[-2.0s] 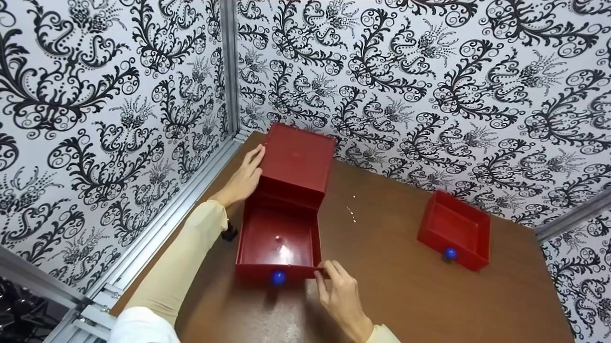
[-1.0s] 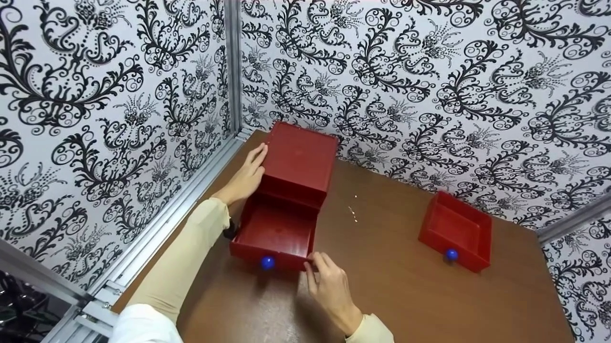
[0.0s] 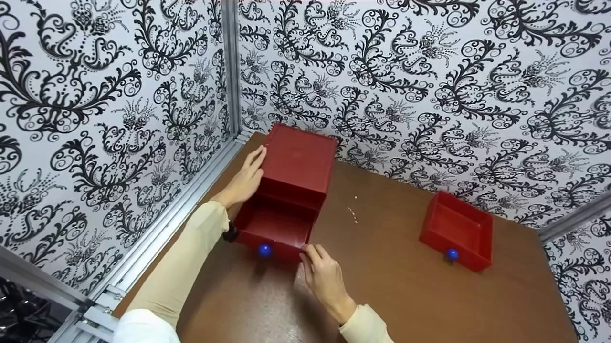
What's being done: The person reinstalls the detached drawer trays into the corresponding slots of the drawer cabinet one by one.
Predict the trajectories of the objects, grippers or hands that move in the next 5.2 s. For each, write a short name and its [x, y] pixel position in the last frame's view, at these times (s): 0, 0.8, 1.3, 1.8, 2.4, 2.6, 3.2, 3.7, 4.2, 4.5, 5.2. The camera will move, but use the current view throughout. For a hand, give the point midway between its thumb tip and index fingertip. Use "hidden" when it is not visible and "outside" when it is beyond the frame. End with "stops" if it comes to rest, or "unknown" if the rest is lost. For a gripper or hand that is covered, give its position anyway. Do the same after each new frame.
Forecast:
red drawer tray with blue knob: [274, 229] [276, 223] [277, 221] [279, 219] [281, 216] [282, 216] [283, 212] stops
right hand: [303, 255] [306, 247] [310, 239] [313, 234] [315, 227] [316, 224] [318, 218] [319, 216] [319, 216] [319, 217] [379, 235]

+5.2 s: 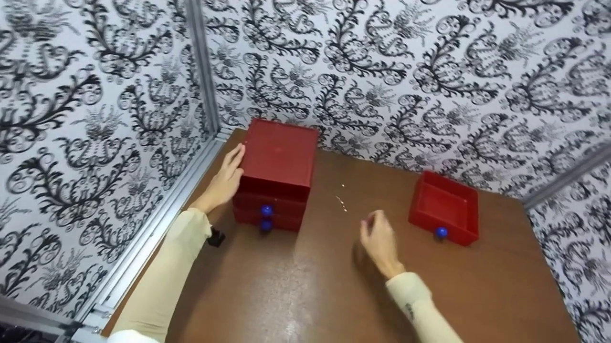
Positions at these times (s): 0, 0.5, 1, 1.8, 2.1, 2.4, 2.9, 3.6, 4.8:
right hand: [369, 222] [456, 226] [474, 237] [478, 240] [477, 240] [477, 240] [476, 240] [476, 242] [470, 247]

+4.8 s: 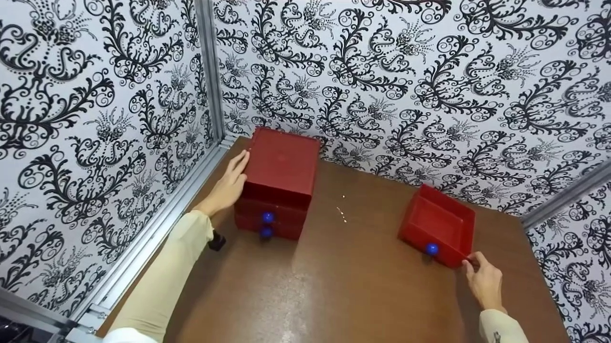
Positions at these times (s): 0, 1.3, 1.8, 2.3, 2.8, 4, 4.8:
red drawer tray with blue knob: [438, 226] [413, 225] [396, 231] [378, 240] [364, 247] [330, 262] [304, 262]
right hand: [468, 263] [446, 266] [434, 275] [419, 285] [412, 294] [388, 298] [366, 292]

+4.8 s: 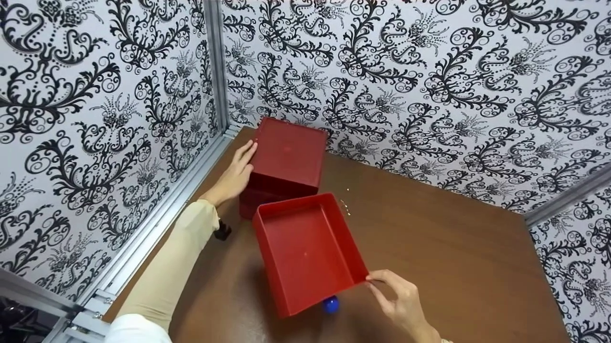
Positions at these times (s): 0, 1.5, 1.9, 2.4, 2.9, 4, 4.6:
red drawer tray with blue knob: [308, 253] [292, 247] [290, 244] [287, 241] [285, 238] [276, 226] hidden
right hand: [370, 285] [351, 279] [348, 277] [344, 274] [339, 271] [322, 255] unknown

